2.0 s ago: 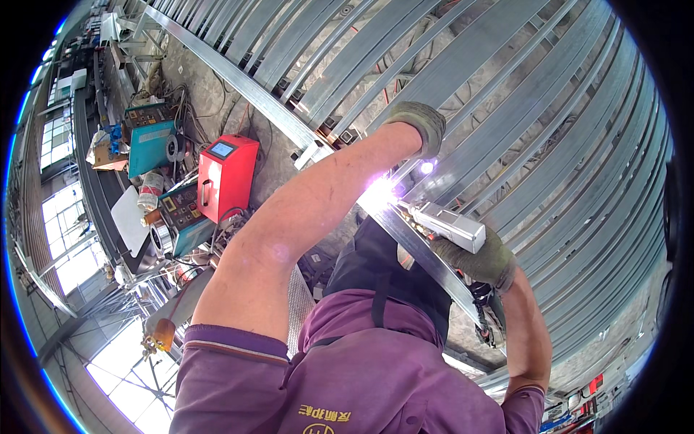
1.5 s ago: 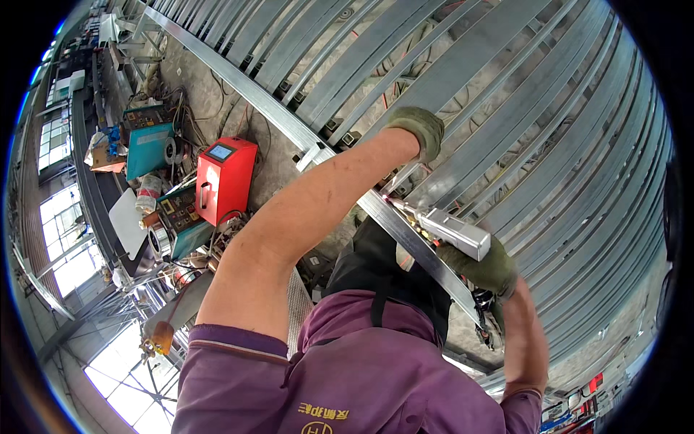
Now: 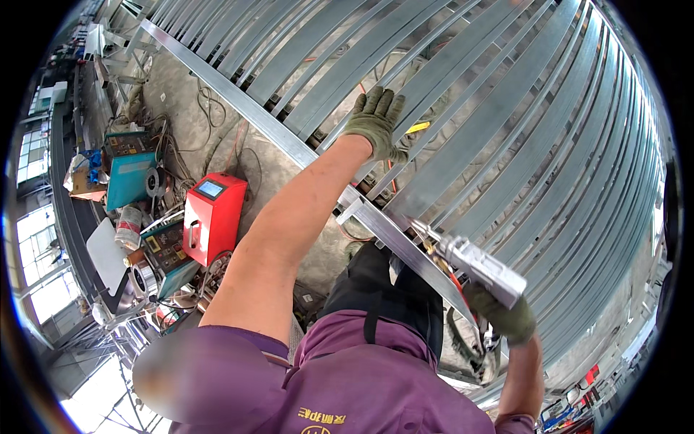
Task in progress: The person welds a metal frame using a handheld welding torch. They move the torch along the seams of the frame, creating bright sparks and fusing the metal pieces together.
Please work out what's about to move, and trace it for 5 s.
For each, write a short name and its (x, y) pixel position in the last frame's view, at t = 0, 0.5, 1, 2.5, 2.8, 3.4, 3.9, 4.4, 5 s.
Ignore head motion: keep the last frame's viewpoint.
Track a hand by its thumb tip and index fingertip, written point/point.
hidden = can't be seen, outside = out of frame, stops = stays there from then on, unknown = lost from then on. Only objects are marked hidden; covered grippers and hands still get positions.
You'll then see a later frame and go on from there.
silver handheld welding torch: (484, 269) (440, 213) (435, 216) (437, 218) (438, 220) (453, 228) (444, 238) (432, 215) (402, 188)
right hand: (478, 289)/(467, 284) (428, 233)/(423, 222) (424, 239)/(419, 223) (428, 238)/(422, 223) (429, 240)/(422, 224) (441, 251)/(438, 237) (426, 260)/(430, 242) (415, 238)/(417, 222) (386, 210)/(386, 198)

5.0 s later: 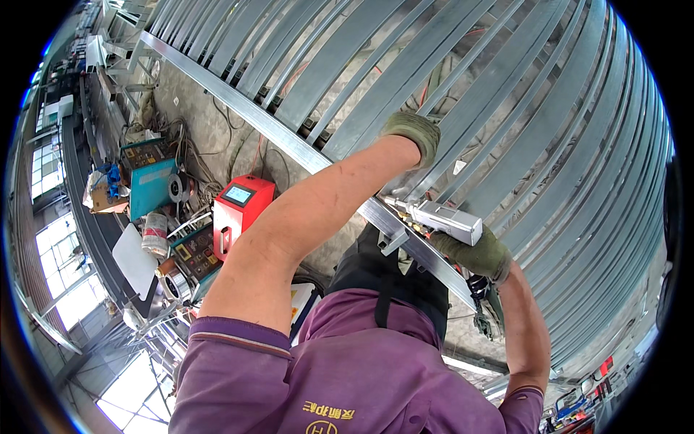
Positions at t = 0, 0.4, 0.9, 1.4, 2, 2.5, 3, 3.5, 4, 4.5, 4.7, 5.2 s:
silver handheld welding torch: (448, 221) (443, 222) (440, 223) (442, 224) (446, 226) (447, 227) (449, 227) (451, 228) (453, 231) (455, 233) stops
left hand: (422, 152)/(418, 143) (434, 167)/(422, 147) (437, 169)/(427, 142) (437, 168)/(425, 143) (417, 138)/(397, 136) (300, 156)/(272, 140) (305, 164)/(283, 148) (302, 165)/(301, 163) stops
right hand: (433, 246)/(432, 229) (431, 245)/(431, 229) (430, 244)/(431, 229) (431, 248)/(432, 233) (434, 251)/(434, 231) (436, 254)/(437, 230) (439, 256)/(439, 232) (441, 256)/(441, 232) (442, 257)/(442, 235) (444, 258)/(444, 236) stops

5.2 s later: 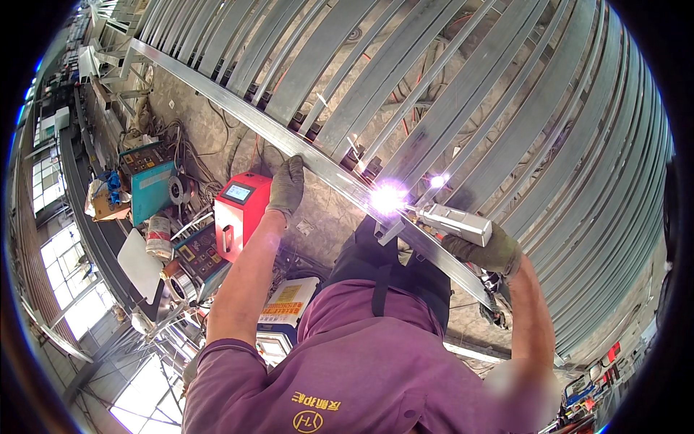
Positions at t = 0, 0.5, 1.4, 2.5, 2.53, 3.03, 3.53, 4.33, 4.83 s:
silver handheld welding torch: (458, 224) (459, 224) (464, 229) (469, 236) (468, 235) (462, 242) (462, 250) (430, 194) (424, 196)
left hand: (297, 159)/(297, 159) (296, 160)/(297, 159) (296, 160)/(297, 159) (300, 128)/(290, 136) (305, 126)/(295, 133) (339, 126)/(323, 131) (352, 124)/(342, 124) (390, 132)/(393, 120) (396, 130)/(387, 128)
right hand: (447, 252)/(447, 228) (449, 251)/(448, 228) (453, 253)/(451, 234) (457, 261)/(458, 246) (458, 261)/(458, 245) (453, 264)/(456, 251) (450, 271)/(456, 252) (416, 220)/(417, 204) (412, 221)/(413, 199)

